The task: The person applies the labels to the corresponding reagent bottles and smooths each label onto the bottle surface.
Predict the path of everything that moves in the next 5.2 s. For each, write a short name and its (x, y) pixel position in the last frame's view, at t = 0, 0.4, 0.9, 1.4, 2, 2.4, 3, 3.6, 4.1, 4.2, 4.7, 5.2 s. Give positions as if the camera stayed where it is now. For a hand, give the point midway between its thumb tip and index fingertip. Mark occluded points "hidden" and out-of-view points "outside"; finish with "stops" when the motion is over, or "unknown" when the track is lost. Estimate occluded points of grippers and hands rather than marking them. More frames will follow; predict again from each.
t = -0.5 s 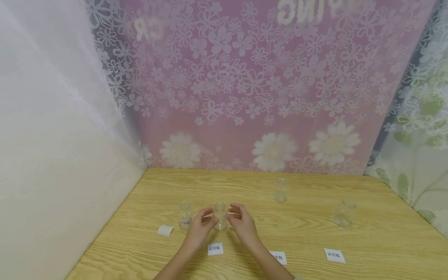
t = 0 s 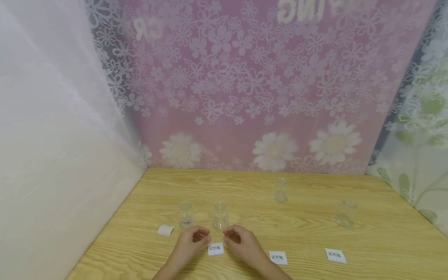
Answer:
white printed label: (216, 249) (215, 248) (221, 242) (221, 241) (221, 240) (224, 235) (225, 236) (225, 237) (221, 237) (221, 238) (222, 237) (223, 235)
left hand: (215, 234) (216, 247) (222, 240) (222, 239) (223, 238) stops
right hand: (228, 234) (226, 246) (230, 241) (230, 239) (230, 237) (232, 231) (233, 229) (233, 229) (228, 233) (227, 234) (226, 236) (230, 233)

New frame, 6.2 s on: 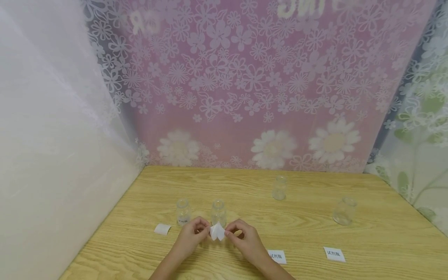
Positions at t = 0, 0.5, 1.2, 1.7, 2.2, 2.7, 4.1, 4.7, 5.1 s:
white printed label: (221, 232) (223, 228) (225, 224) (225, 224) (224, 225) (224, 228) (224, 227) (222, 228) (220, 226)
glossy white label backing paper: (214, 232) (210, 226) (212, 242) stops
left hand: (215, 227) (208, 224) (212, 233) (211, 233) (211, 230) (226, 231) (224, 224) (221, 225) (220, 224)
right hand: (229, 231) (233, 228) (237, 225) (237, 226) (235, 226) (233, 228) stops

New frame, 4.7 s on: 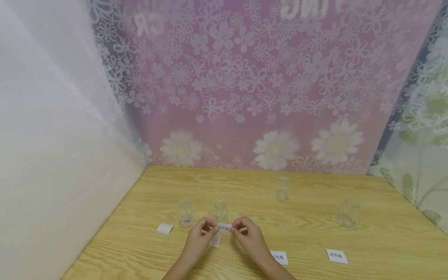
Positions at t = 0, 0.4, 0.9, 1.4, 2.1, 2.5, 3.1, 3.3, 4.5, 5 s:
left hand: (223, 225) (222, 225) (220, 222) (220, 221) (220, 220) (219, 219) (219, 212) stops
right hand: (235, 227) (234, 225) (233, 222) (233, 222) (231, 219) (231, 220) (229, 213) (226, 213) (226, 215) (226, 217)

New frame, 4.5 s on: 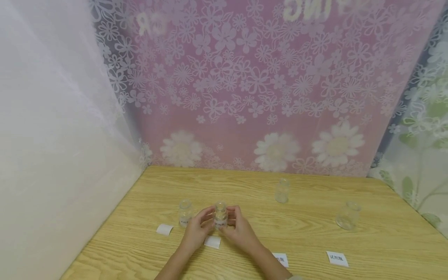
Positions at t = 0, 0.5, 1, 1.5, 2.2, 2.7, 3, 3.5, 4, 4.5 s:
left hand: (220, 214) (222, 215) (220, 214) (220, 213) (219, 209) (241, 184) (267, 179) (283, 188) (284, 190) (283, 195)
right hand: (226, 216) (227, 218) (231, 216) (231, 215) (234, 214) (278, 188) (299, 184) (294, 186) (291, 189) (289, 195)

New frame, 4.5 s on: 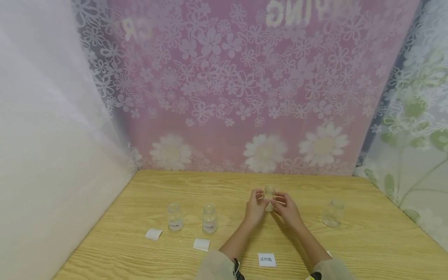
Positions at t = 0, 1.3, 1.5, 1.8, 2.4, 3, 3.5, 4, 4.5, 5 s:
small clear glass bottle: (270, 198) (263, 212) (262, 215) (260, 218) stops
white printed label: (267, 260) (267, 260) (267, 260) (267, 260) (267, 260) (267, 260) (266, 259) (260, 253) stops
left hand: (271, 195) (265, 209) (264, 211) (262, 213) (260, 216) (260, 230) (267, 258) (262, 250) stops
right hand: (277, 196) (271, 209) (270, 212) (269, 214) (267, 216) (274, 238) (273, 256) (267, 250) stops

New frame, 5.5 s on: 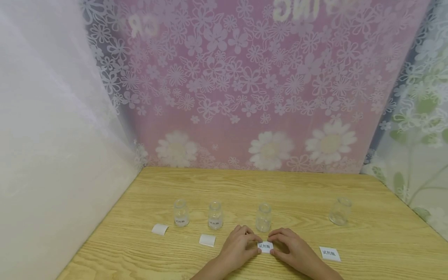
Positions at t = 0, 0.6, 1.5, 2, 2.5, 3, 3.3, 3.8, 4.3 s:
white printed label: (265, 247) (266, 242) (271, 242) (266, 243) (266, 243) (267, 239) (268, 236) (266, 232) (275, 225)
glossy white label backing paper: hidden hidden hidden hidden hidden (264, 238) (261, 235) (253, 229) (259, 246)
left hand: (266, 246) (267, 241) (269, 241) (269, 241) (270, 242) (265, 236) (261, 232) (250, 225) (256, 239)
right hand: (272, 246) (274, 238) (277, 232) (271, 241) (272, 241) (275, 236) (277, 234) (279, 232) (287, 225)

